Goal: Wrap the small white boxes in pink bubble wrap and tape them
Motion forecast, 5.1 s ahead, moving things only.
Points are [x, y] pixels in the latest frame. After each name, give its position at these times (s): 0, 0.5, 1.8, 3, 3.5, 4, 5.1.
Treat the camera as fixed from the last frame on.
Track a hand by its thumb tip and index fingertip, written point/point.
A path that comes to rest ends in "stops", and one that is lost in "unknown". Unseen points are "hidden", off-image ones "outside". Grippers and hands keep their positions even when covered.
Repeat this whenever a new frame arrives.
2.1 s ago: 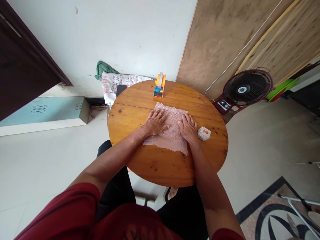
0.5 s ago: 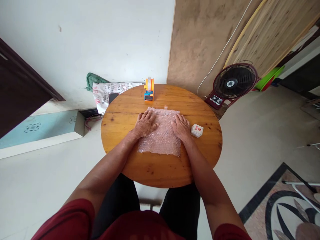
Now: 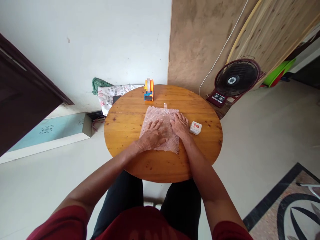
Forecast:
small white box with red logo: [195, 128] [195, 128] [168, 158] [166, 125] [162, 127] stops
right hand: [172, 120]/[174, 114] [173, 120]/[174, 114] [173, 164]/[164, 151] [165, 127]/[166, 122] [164, 133]/[162, 122] [163, 133]/[160, 123] [171, 117]/[168, 112]

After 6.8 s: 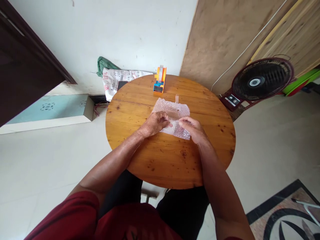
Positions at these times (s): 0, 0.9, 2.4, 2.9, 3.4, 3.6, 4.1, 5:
left hand: [170, 123]/[167, 124] [171, 123]/[167, 123] [163, 123]/[152, 125] [163, 123]/[160, 123] [167, 122]/[165, 121] [167, 121]/[168, 122] [166, 126]/[171, 127] [171, 128]/[173, 126]
right hand: [178, 123]/[178, 123] [180, 124]/[173, 122] [174, 126]/[169, 127] [173, 125]/[169, 127] [173, 125]/[169, 127] [173, 126]/[169, 127] [174, 126]/[171, 127] [182, 126]/[182, 120]

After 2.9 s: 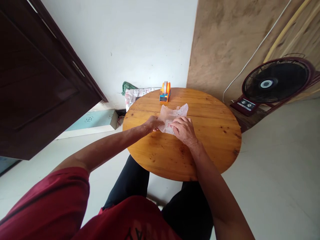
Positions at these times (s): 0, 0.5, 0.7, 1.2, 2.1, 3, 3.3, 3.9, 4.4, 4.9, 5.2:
pink bubble wrap sheet: [170, 118] [173, 117] [175, 118] [174, 117] [177, 121] [178, 121] [178, 121] [177, 118] [174, 117] stops
left hand: [166, 124]/[163, 124] [168, 124]/[166, 122] [168, 123]/[168, 123] [167, 126]/[171, 127] [171, 128]/[174, 127] [171, 128]/[175, 127] [172, 128]/[175, 128] [173, 129]/[177, 130] [172, 129]/[175, 128] [169, 125]/[169, 124] [174, 127]/[169, 123]
right hand: [172, 125]/[170, 127] [172, 125]/[170, 128] [172, 126]/[170, 128] [174, 126]/[171, 127] [181, 126]/[182, 121] [181, 126]/[184, 130] [181, 127]/[185, 130] [176, 121]/[180, 117] [175, 124]/[183, 112] [172, 129]/[175, 113] [172, 131]/[173, 114]

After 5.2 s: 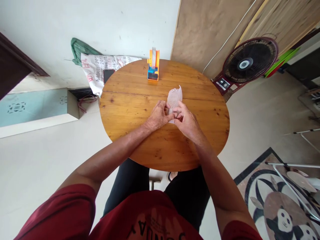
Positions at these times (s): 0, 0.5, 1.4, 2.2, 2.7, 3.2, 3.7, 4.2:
left hand: [175, 115]/[169, 110] [175, 116]/[171, 111] [175, 117]/[174, 116] stops
right hand: [175, 120]/[175, 99] [177, 120]/[179, 100] [188, 104]/[183, 94] [183, 95]/[179, 95] [175, 94]/[176, 93] [175, 94]/[177, 84] [173, 97]/[176, 96] [173, 95]/[177, 96]

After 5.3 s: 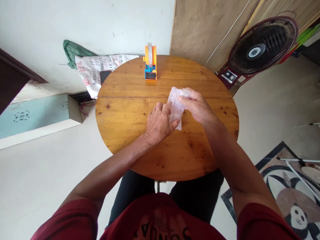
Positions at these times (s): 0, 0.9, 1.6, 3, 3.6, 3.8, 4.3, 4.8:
pink bubble wrap sheet: [177, 107] [175, 120] [174, 124] [174, 126] [173, 110] [174, 110] stops
left hand: [175, 120]/[169, 113] [174, 119]/[171, 109] [171, 126]/[173, 112] [170, 128]/[179, 115] [175, 103]/[173, 112] [179, 109]/[183, 108] [180, 111]/[182, 106] [180, 111]/[183, 104]
right hand: [177, 98]/[181, 98] [176, 122]/[178, 122] [176, 127]/[174, 126] [178, 136]/[173, 124] [177, 112]/[179, 96] [178, 111]/[178, 99] [182, 109]/[182, 99] [182, 111]/[183, 99]

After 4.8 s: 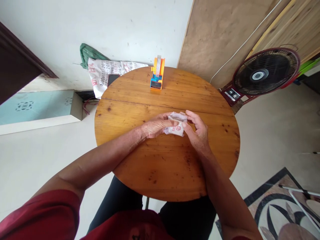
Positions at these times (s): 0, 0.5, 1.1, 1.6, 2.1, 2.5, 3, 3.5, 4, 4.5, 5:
left hand: [181, 124]/[184, 117] [183, 131]/[186, 123] [184, 131]/[185, 123] [181, 122]/[183, 121] [181, 120]/[182, 121] [179, 117]/[182, 119] [179, 115]/[181, 115] [176, 115]/[177, 114] [175, 121]/[177, 113] stops
right hand: [183, 124]/[185, 112] [187, 124]/[189, 113] [188, 124]/[185, 125] [184, 127]/[179, 127] [184, 129]/[179, 128] [183, 132]/[178, 129] [177, 132]/[183, 112] [175, 130]/[180, 113] [175, 130]/[179, 115] [175, 131]/[177, 116] [180, 125]/[178, 122]

